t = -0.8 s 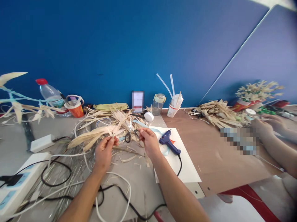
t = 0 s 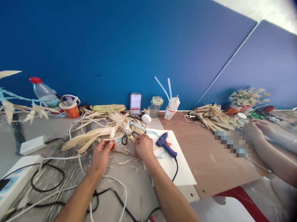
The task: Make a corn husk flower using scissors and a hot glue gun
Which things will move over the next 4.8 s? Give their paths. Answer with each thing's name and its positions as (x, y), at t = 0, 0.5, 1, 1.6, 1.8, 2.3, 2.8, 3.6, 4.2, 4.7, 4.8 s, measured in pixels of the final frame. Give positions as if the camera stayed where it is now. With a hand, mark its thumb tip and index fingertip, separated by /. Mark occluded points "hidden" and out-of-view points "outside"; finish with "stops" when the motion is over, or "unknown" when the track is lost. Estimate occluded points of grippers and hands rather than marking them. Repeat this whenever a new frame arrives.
small narrow corn husk piece: (112, 136) (108, 134) (104, 136) (105, 135) (112, 136) (117, 143) (120, 144) (119, 143) (117, 141) (119, 145) (120, 145)
left hand: (115, 141)/(113, 141) (113, 140)/(110, 140) (108, 139)/(104, 139) (110, 139)/(107, 139) (116, 142)/(114, 142) (121, 146)/(120, 145) (122, 146)/(119, 146) (120, 145)/(117, 143) (119, 144)/(115, 143) (121, 146)/(120, 143) (122, 146)/(120, 144)
right hand: (138, 141)/(136, 141) (139, 133)/(137, 132) (123, 148)/(119, 143) (123, 151)/(123, 153) (129, 138)/(131, 141) (128, 139)/(128, 141) (129, 139)/(128, 140) (122, 145)/(124, 147) (125, 142)/(126, 144) (122, 147)/(124, 149) (122, 147)/(124, 149)

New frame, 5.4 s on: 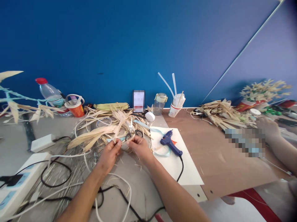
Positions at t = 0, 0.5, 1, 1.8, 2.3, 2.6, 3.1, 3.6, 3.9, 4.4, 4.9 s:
small narrow corn husk piece: (116, 141) (110, 138) (111, 138) (113, 139) (109, 137) (107, 137) (107, 137) (111, 137) (111, 138) (113, 139) (107, 137)
left hand: (123, 141)/(121, 144) (117, 139)/(115, 143) (119, 139)/(116, 141) (121, 140)/(119, 143) (118, 139)/(116, 141) (115, 138)/(114, 141) (114, 138)/(113, 141) (115, 138)/(116, 140) (117, 140)/(118, 142) (116, 140)/(118, 142) (113, 139)/(114, 140)
right hand: (127, 142)/(129, 145) (139, 133)/(142, 135) (136, 133)/(137, 139) (130, 139)/(129, 135) (132, 139)/(129, 141) (130, 141)/(131, 144) (140, 134)/(136, 132) (152, 125)/(152, 122) (149, 122)/(145, 122) (143, 125)/(142, 123) (147, 117)/(143, 120)

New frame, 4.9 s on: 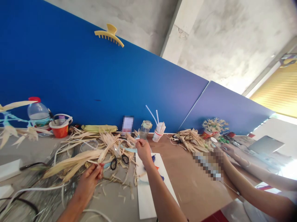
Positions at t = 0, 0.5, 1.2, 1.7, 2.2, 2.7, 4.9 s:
small narrow corn husk piece: (96, 163) (95, 164) (98, 165) (96, 164) (85, 162) (96, 163) hidden
wide corn husk piece: (132, 140) (106, 165) (110, 169) (108, 175) (107, 176) (115, 170) (114, 166)
left hand: (103, 165)/(102, 166) (104, 165)/(102, 165) (105, 166)/(103, 176) (108, 167)/(106, 166) (98, 162)/(97, 166) (107, 165)/(106, 165) unknown
right hand: (136, 143)/(133, 145) (110, 167)/(109, 172) (105, 177)/(107, 169) (111, 171)/(110, 175) (112, 171)/(113, 175) (118, 163)/(118, 166) (121, 162)/(125, 164)

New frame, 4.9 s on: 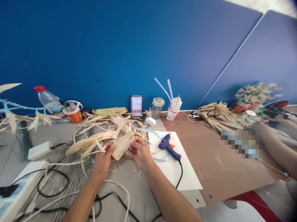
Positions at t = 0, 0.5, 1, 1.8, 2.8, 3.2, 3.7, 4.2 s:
small narrow corn husk piece: hidden (102, 144) (106, 146) (90, 148) (93, 147) (86, 148) (95, 146) (107, 151)
wide corn husk piece: (122, 146) (124, 140) (124, 140) (109, 144) (110, 137) (98, 136) (111, 135) (123, 147)
right hand: (129, 141)/(134, 143) (132, 139)/(135, 140) (130, 140)/(133, 141) (131, 140)/(134, 142) (140, 134)/(137, 134) (133, 140)/(130, 138) (121, 153)/(117, 151) (126, 143)/(127, 138)

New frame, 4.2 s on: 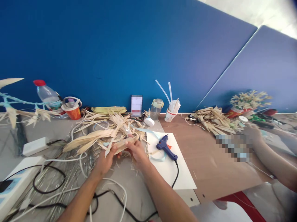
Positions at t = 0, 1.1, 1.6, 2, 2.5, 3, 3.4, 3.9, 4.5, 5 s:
black-handled scissors: (130, 136) (130, 136) (130, 136) (130, 136) (130, 136) (130, 136) (130, 136) (125, 141) (137, 142) (132, 157)
small narrow corn husk piece: (106, 149) (102, 146) (101, 145) (101, 145) (101, 146) (99, 145) (92, 145) (94, 143) (90, 143) (87, 144)
wide corn husk piece: (122, 146) (120, 148) (120, 147) (121, 148) (121, 147) (119, 145) (111, 141) (113, 141) (111, 140) (108, 140)
left hand: (118, 145)/(120, 147) (115, 145)/(117, 141) (114, 144)/(116, 139) (114, 145)/(117, 138) (114, 146)/(117, 139) (111, 145)/(113, 138) (104, 140)/(105, 136) (106, 141)/(107, 138) (103, 140)/(104, 136) (102, 140)/(101, 136)
right hand: (125, 142)/(126, 137) (122, 146)/(123, 144) (126, 143)/(128, 141) (126, 144)/(129, 141) (128, 143)/(131, 141) (133, 139)/(135, 136) (138, 134)/(139, 132) (126, 139)/(130, 135) (139, 145)/(136, 137) (132, 161)/(127, 154)

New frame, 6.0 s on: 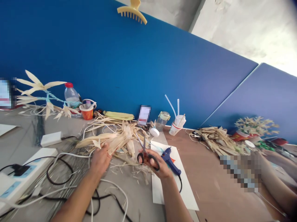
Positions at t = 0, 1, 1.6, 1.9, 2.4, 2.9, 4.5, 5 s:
black-handled scissors: (145, 154) (135, 160) (133, 158) (133, 158) (133, 160) (139, 149) (134, 163) (133, 162)
small narrow corn husk piece: (97, 144) (103, 145) (106, 146) (105, 146) (104, 145) (107, 147) (104, 147) (107, 147)
wide corn husk piece: (116, 143) (121, 146) (122, 147) (122, 146) (121, 146) (123, 147) (119, 147) (121, 150)
left hand: (111, 141)/(110, 138) (116, 143)/(117, 141) (118, 144)/(119, 144) (118, 144)/(118, 143) (117, 143)/(117, 141) (120, 146)/(120, 143) (115, 146)/(114, 146) (119, 146)/(120, 146)
right hand: (150, 159)/(138, 152) (133, 164)/(129, 156) (131, 163)/(127, 156) (131, 162)/(127, 155) (131, 164)/(128, 156) (135, 151)/(136, 146) (135, 169)/(130, 160) (133, 168)/(129, 161)

